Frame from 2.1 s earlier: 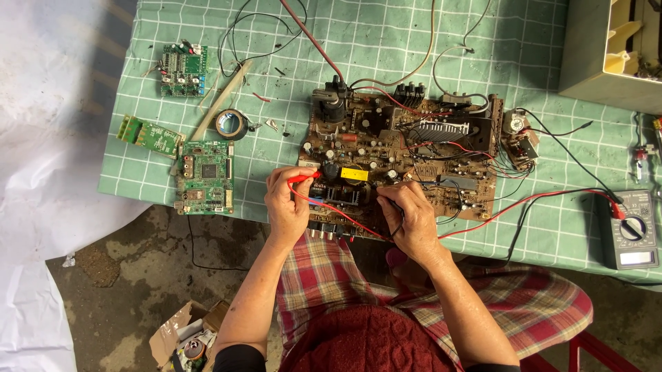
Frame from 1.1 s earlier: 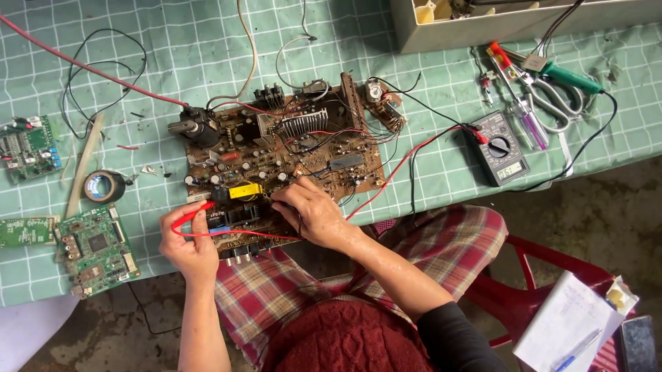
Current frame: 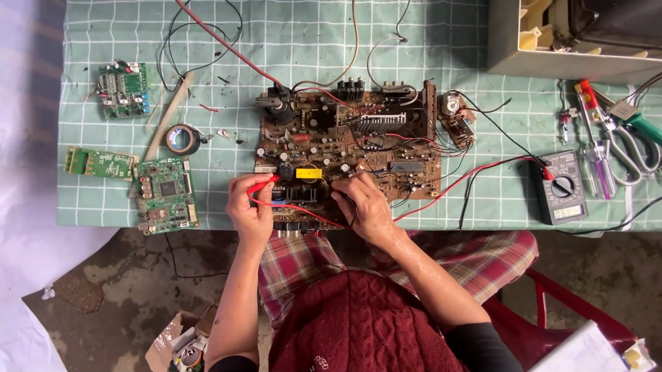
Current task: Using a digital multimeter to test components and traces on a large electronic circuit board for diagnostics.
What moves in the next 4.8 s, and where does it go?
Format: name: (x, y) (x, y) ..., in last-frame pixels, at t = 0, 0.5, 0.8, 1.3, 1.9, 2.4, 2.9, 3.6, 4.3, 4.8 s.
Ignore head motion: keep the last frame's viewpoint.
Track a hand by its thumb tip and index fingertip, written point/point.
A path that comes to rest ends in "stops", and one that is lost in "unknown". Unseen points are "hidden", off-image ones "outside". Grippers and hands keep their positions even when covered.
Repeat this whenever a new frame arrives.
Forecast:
red multimeter probe: (261, 185) (259, 183) (260, 183) (286, 199) (340, 213) (342, 208) stops
black multimeter probe: (345, 198) (345, 197) (376, 200) (402, 202) (404, 211) (400, 210) stops
left hand: (270, 180)/(268, 181) (266, 179)/(268, 179) (266, 180)/(268, 179) (289, 197)/(292, 193) (345, 213)/(349, 207) (348, 209)/(351, 203) stops
right hand: (334, 194)/(333, 186) (334, 194)/(333, 185) (373, 201)/(369, 195) (401, 200)/(396, 195) (407, 210)/(399, 207) (392, 208)/(388, 204) (391, 208)/(388, 203) (387, 206)/(387, 202) stops

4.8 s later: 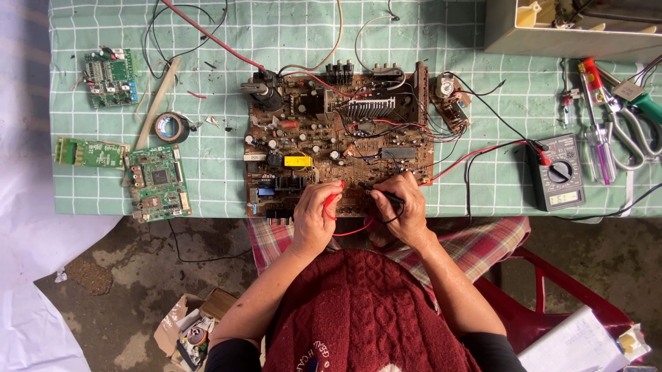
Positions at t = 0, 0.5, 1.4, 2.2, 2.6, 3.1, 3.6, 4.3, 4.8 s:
red multimeter probe: (332, 196) (331, 204) (358, 194) stops
black multimeter probe: (386, 193) (428, 190) (410, 196) (409, 195) (407, 193) stops
left hand: (340, 194)/(341, 190) (338, 202)/(342, 198) (364, 194)/(367, 190) (368, 195)/(369, 189) stops
right hand: (372, 193)/(375, 188) (430, 187)/(426, 188) (396, 191)/(398, 184) (394, 189)/(398, 185) stops

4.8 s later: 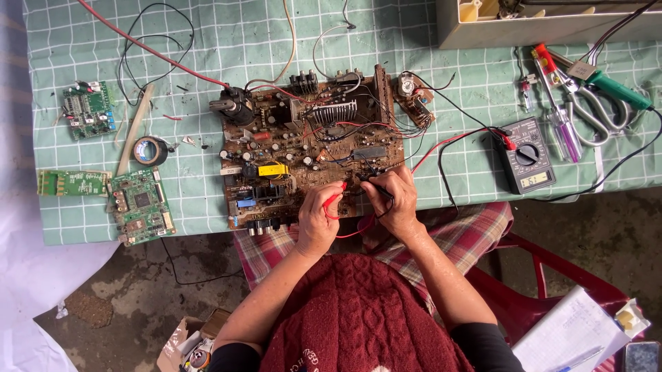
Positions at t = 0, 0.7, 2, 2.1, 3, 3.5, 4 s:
red multimeter probe: (333, 197) (332, 195) (349, 189) stops
black multimeter probe: (376, 188) (409, 192) stops
left hand: (341, 195)/(343, 191) (338, 194)/(340, 192) (355, 190)/(356, 185) stops
right hand: (364, 184)/(371, 182) (407, 187)/(406, 193) (397, 189)/(398, 188) stops

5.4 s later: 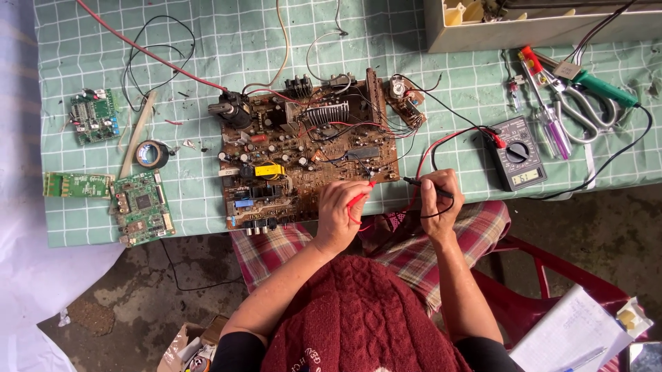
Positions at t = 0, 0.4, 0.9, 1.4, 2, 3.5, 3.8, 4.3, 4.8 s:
red multimeter probe: (360, 195) (368, 188) (371, 190) (376, 188) (375, 188) (365, 189) (361, 190) (351, 187) (345, 183)
left hand: (365, 195)/(368, 190) (374, 189)/(376, 184) (375, 191)/(378, 186) (377, 193)/(382, 187) (376, 193)/(380, 189) (371, 190)/(374, 185) (365, 190)/(370, 185) (355, 185)/(359, 182) (348, 182)/(351, 180)
right hand: (427, 180)/(424, 185) (421, 181)/(420, 184) (420, 183)/(418, 184) (407, 191)/(412, 188) (412, 186)/(413, 186) (419, 182)/(417, 187) (419, 180)/(418, 186) (421, 178)/(418, 183) (426, 169)/(422, 170)

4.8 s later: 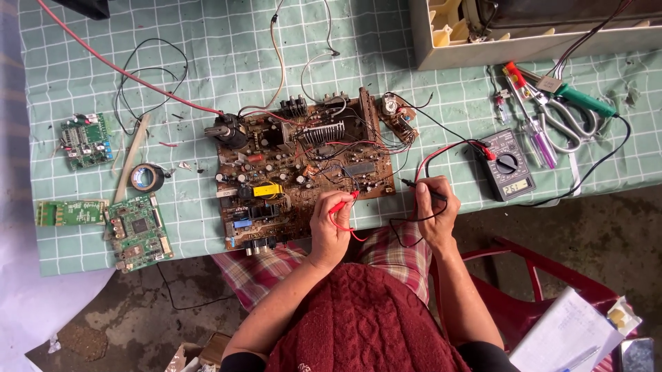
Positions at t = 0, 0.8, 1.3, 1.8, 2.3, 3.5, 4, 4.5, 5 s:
red multimeter probe: (343, 203) (345, 199) (338, 177) (332, 188) (336, 202) (328, 246) (308, 257) (296, 253) (282, 251)
black multimeter probe: (424, 189) (403, 178) (416, 168) (423, 135) (434, 145) (391, 190) (363, 217) (344, 249) (353, 254)
small brown circuit board with round white socket: (398, 118) (398, 118) (398, 118) (398, 106) stops
left hand: (347, 201)/(350, 199) (350, 199)/(352, 196) (341, 177)/(345, 171) (335, 187)/(340, 180) (343, 202)/(345, 199) (329, 250)/(342, 246) (302, 254)/(320, 252) (274, 248)/(294, 240) (267, 250)/(281, 235)
right hand: (422, 184)/(417, 185) (398, 179)/(393, 172) (414, 164)/(407, 159) (420, 129)/(412, 124) (433, 141)/(427, 133) (371, 183)/(373, 181) (339, 213)/(334, 207) (334, 246)/(326, 241) (336, 243)/(325, 228)

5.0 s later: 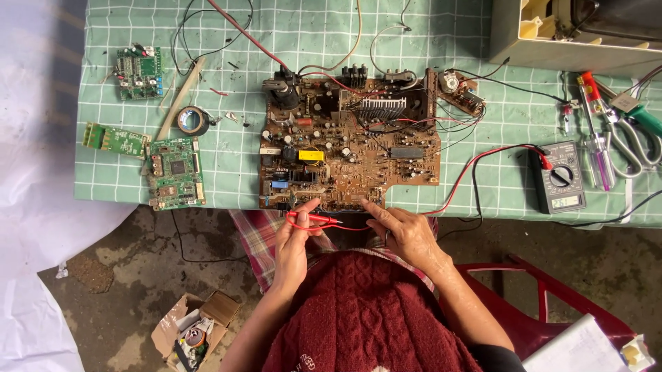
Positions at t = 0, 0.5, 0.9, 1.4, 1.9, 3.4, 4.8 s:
red multimeter probe: (317, 218) (325, 233) (378, 210) (398, 167) (393, 169) (398, 178) (391, 170)
black multimeter probe: (387, 235) (392, 237) (445, 222) (453, 181) (446, 181) (439, 182) (441, 182)
left hand: (303, 213)/(317, 202) (311, 227)/(329, 220) (379, 215)/(389, 206) (397, 168)/(407, 160) (394, 173)/(401, 165) (404, 181)/(410, 171) (396, 171)/(400, 167)
right hand: (371, 221)/(364, 203) (376, 225)/(370, 201) (438, 212)/(439, 197) (447, 179)/(445, 173) (437, 177)/(439, 174) (428, 176)/(433, 173) (430, 175)/(434, 173)

